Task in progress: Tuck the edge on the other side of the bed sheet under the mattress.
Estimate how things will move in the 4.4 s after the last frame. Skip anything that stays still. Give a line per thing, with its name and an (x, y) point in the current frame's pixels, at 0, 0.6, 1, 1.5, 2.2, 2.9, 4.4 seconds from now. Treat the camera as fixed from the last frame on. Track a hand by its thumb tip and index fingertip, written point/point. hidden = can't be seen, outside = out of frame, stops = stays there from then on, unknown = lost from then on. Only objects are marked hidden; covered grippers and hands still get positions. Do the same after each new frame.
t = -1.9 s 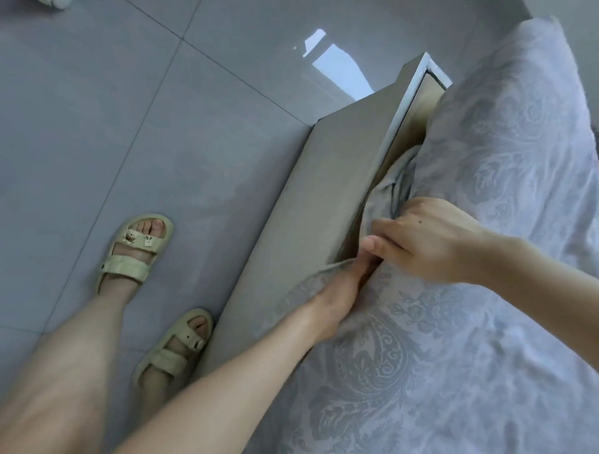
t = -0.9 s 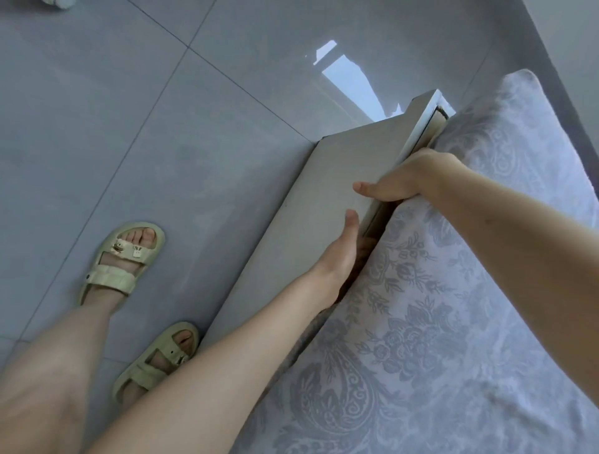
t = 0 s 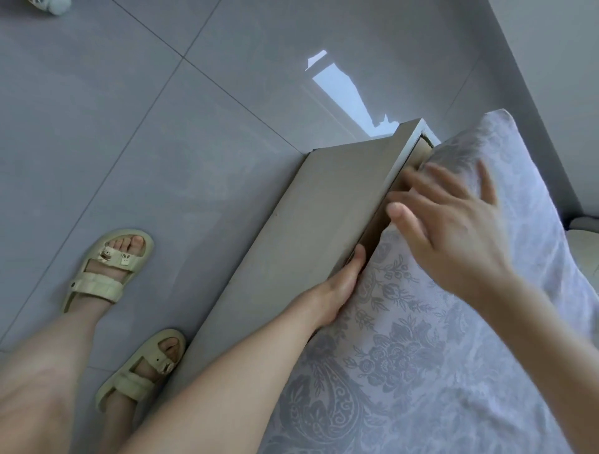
grey floral bed sheet: (440, 337) (427, 346) outside outside outside outside outside
left hand: (360, 241)/(391, 270) (318, 257)/(340, 288) (256, 391)/(267, 381) (203, 406)/(231, 444) (252, 430)/(274, 431) (252, 387)/(266, 374) outside
right hand: (396, 200)/(391, 202) (392, 199)/(405, 165) (273, 388)/(304, 385) (227, 406)/(273, 374) (224, 423)/(286, 432) (306, 371)/(314, 335) outside

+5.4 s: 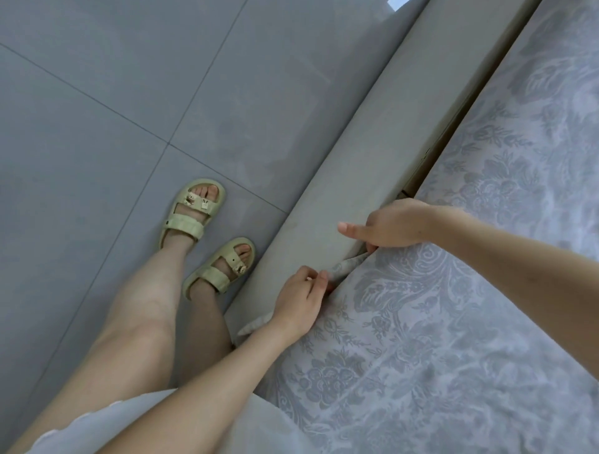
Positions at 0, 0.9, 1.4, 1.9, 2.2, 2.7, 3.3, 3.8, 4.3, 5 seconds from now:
grey floral bed sheet: (468, 281) (478, 315) (498, 294) (429, 351) (376, 400) (316, 443) (333, 448) outside outside outside
left hand: (324, 267)/(322, 282) (344, 244)/(363, 257) (361, 247)/(343, 250) (289, 303)/(308, 318) (272, 320)/(291, 336) (235, 359)/(257, 362) (270, 392)/(292, 396) (248, 411)/(268, 410) (181, 410)/(210, 432) outside
right hand: (333, 224)/(374, 254) (439, 195)/(434, 181) (450, 209)/(489, 193) (379, 297)/(412, 282) (379, 305)/(414, 285) (246, 342)/(279, 344) (237, 371)/(278, 402) (227, 393)/(279, 407) (202, 410)/(230, 403) outside

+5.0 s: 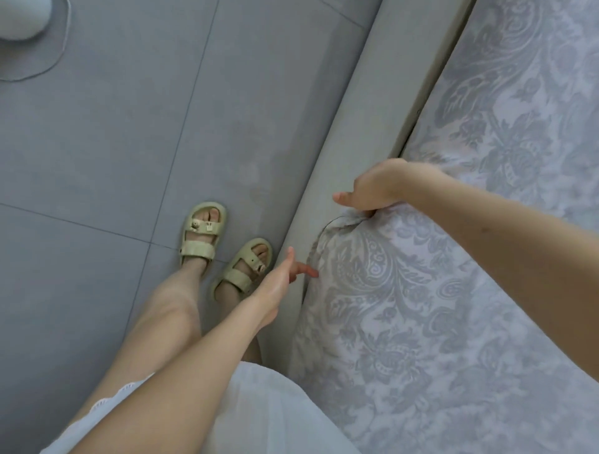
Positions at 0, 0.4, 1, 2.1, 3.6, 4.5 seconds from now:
grey floral bed sheet: (459, 262) (434, 294) (459, 284) (476, 205) stops
left hand: (292, 246)/(322, 277) (326, 258)/(354, 262) (342, 223)/(375, 243) outside/(512, 41) unknown
right hand: (332, 194)/(371, 210) (335, 210)/(382, 239) (332, 211)/(370, 224) (554, 248)/(504, 259) unknown

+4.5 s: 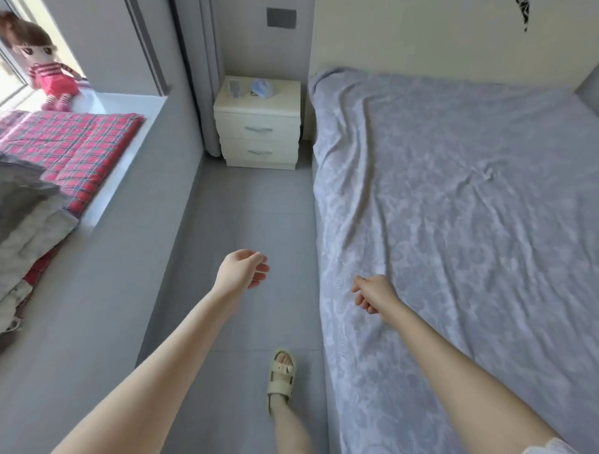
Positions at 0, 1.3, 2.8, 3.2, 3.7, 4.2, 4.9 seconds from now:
grey floral bed sheet: (459, 234) (387, 156) (369, 116) (360, 95) (361, 108) (364, 111) (358, 102)
left hand: (259, 256)/(266, 261) (321, 138)/(313, 149) (318, 82)/(314, 90) (310, 72)/(310, 71) (320, 73)/(319, 70) (316, 63)/(313, 67) (297, 64)/(296, 64)
right hand: (356, 281)/(353, 292) (330, 152)/(332, 158) (335, 94)/(335, 96) (341, 77)/(341, 81) (343, 81)/(338, 84) (349, 78)/(351, 76) (339, 66)/(337, 65)

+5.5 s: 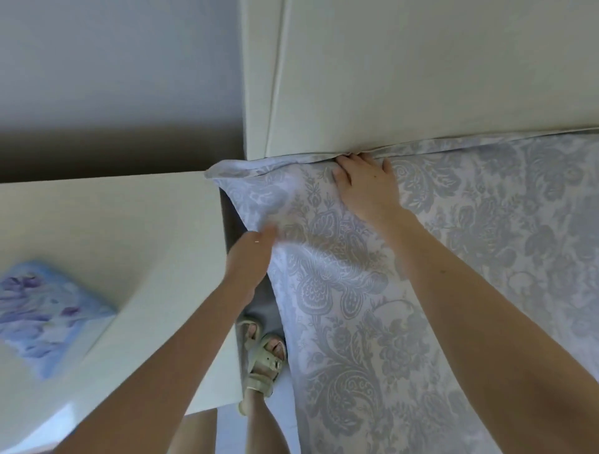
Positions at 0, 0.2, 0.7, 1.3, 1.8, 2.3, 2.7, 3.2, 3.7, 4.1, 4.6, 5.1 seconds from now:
grey floral bed sheet: (431, 290) (425, 300) (414, 300) (406, 272) (381, 260) (453, 285) (575, 301) (549, 302) (522, 303) (488, 311) (487, 331) (452, 294)
left hand: (273, 221)/(275, 247) (282, 243)/(294, 252) (260, 246)/(262, 255) (275, 166)/(299, 173) (276, 168)/(305, 184) (338, 138)/(380, 183) (412, 128)/(431, 182) (378, 127)/(406, 152) (334, 149)/(376, 175) (336, 157)/(354, 185) (352, 258)/(363, 233) (312, 159)/(356, 188)
right hand: (339, 165)/(338, 163) (319, 204)/(332, 200) (310, 236)/(318, 211) (309, 169)/(307, 173) (318, 165)/(312, 174) (428, 122)/(414, 114) (493, 59)/(504, 64) (397, 110)/(396, 147) (391, 117)/(357, 137) (388, 110)/(357, 130) (382, 106)/(377, 162) (342, 111)/(330, 160)

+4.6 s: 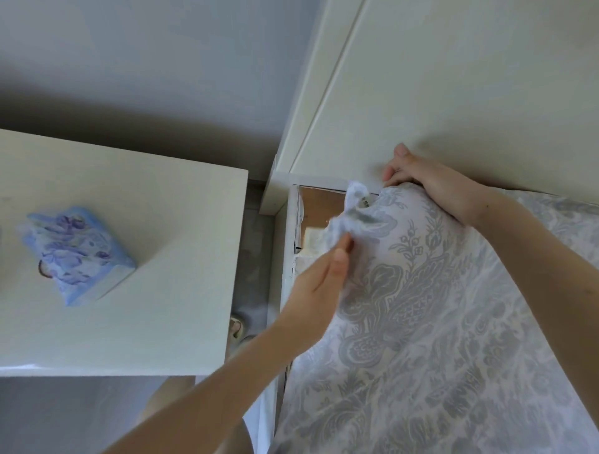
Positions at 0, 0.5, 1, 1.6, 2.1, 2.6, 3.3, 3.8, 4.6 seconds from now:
grey floral bed sheet: (440, 323) (422, 301) (413, 277) (395, 295) (363, 316) (348, 327) (343, 322) (342, 318) (342, 411)
left hand: (348, 245)/(360, 234) (331, 173)/(361, 204) (303, 178)/(323, 199) (302, 183)/(312, 188) (276, 288)/(294, 297) (271, 293)/(288, 308) (279, 286)/(290, 294) (280, 272)/(285, 303) (260, 412)/(276, 420)
right hand: (392, 143)/(381, 184) (362, 141)/(346, 177) (342, 177)/(333, 188) (336, 185)/(331, 178) (281, 253)/(284, 257) (263, 267)/(284, 257) (262, 263)/(290, 259) (270, 246)/(301, 245) (252, 359)/(278, 340)

